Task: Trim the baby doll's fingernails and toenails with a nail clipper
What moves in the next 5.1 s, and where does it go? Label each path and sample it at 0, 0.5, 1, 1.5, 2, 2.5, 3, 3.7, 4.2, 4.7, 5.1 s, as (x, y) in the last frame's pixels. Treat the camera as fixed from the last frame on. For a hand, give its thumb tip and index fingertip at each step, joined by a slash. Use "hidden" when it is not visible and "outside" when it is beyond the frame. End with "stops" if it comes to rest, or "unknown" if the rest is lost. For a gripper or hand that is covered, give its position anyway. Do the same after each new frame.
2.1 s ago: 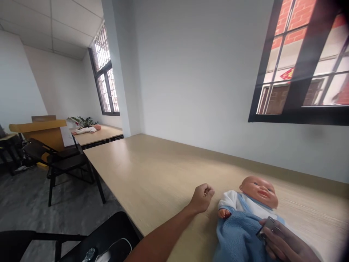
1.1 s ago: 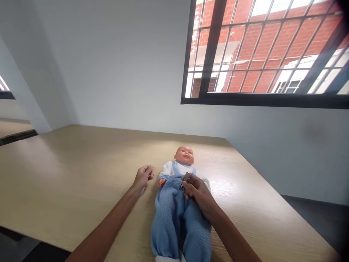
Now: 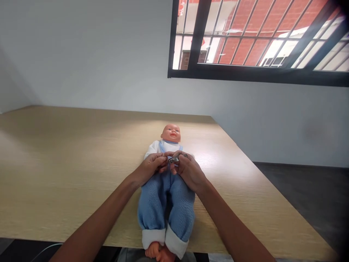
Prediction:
left hand: (170, 157)/(167, 164) (170, 163)/(162, 170) (169, 163)/(165, 170) (170, 162)/(165, 170) (169, 162)/(162, 169) (169, 163)/(164, 169) (169, 163)/(166, 169) (169, 163)/(166, 170) (169, 164)/(166, 171) (170, 165)/(163, 170) (170, 165)/(163, 170)

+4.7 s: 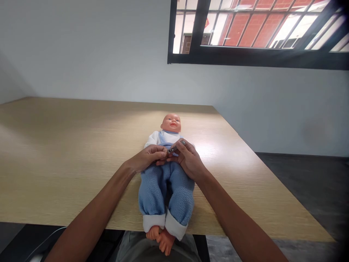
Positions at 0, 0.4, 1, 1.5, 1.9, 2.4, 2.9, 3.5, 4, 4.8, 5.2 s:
left hand: (170, 153)/(163, 159) (170, 153)/(163, 159) (170, 154)/(161, 160) (168, 151)/(162, 157) (168, 151)/(161, 157) (169, 152)/(165, 159) (169, 153)/(164, 158) (165, 148)/(165, 155) (170, 152)/(164, 157) stops

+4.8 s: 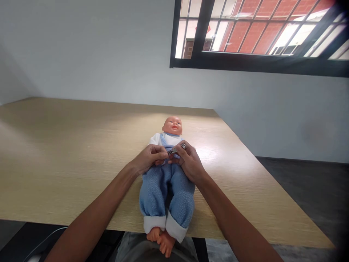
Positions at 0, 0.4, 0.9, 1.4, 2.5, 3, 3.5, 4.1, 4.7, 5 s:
left hand: (172, 154)/(164, 159) (171, 155)/(163, 159) (171, 155)/(163, 158) (170, 154)/(162, 158) (169, 154)/(161, 158) (168, 155)/(162, 157) (168, 155)/(162, 157) (168, 156)/(163, 158) (163, 157)/(161, 159) (164, 158)/(164, 162)
right hand: (175, 144)/(176, 150) (176, 144)/(176, 151) (176, 144)/(177, 151) (177, 142)/(177, 149) (174, 145)/(175, 151) (175, 144)/(176, 151) (174, 144)/(175, 151) (175, 143)/(176, 151) (177, 148)/(178, 149) (177, 156)/(177, 152)

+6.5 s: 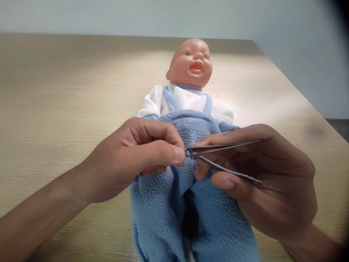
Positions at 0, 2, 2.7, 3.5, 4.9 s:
metal nail clipper: (218, 154) (222, 154) (225, 151) (229, 145) (188, 139)
left hand: (184, 155)/(179, 168) (183, 155)/(176, 166) (180, 157)/(173, 169) (110, 106)/(111, 115) (160, 131)/(166, 107)
right hand: (206, 175)/(211, 144) (205, 163)/(212, 144) (215, 158)/(218, 143) (219, 154)/(221, 140) (178, 152)/(184, 140)

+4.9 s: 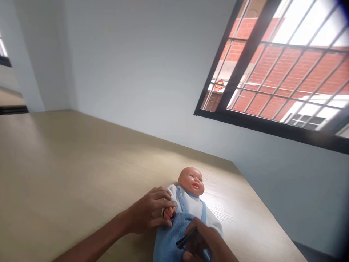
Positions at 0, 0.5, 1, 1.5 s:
metal nail clipper: (187, 239) (183, 212) (182, 213) (181, 214)
left hand: (171, 226)/(177, 209) (177, 206)/(177, 213) (180, 217)/(173, 218) (178, 217)/(174, 215)
right hand: (181, 248)/(184, 239) (180, 218)/(181, 209) unknown

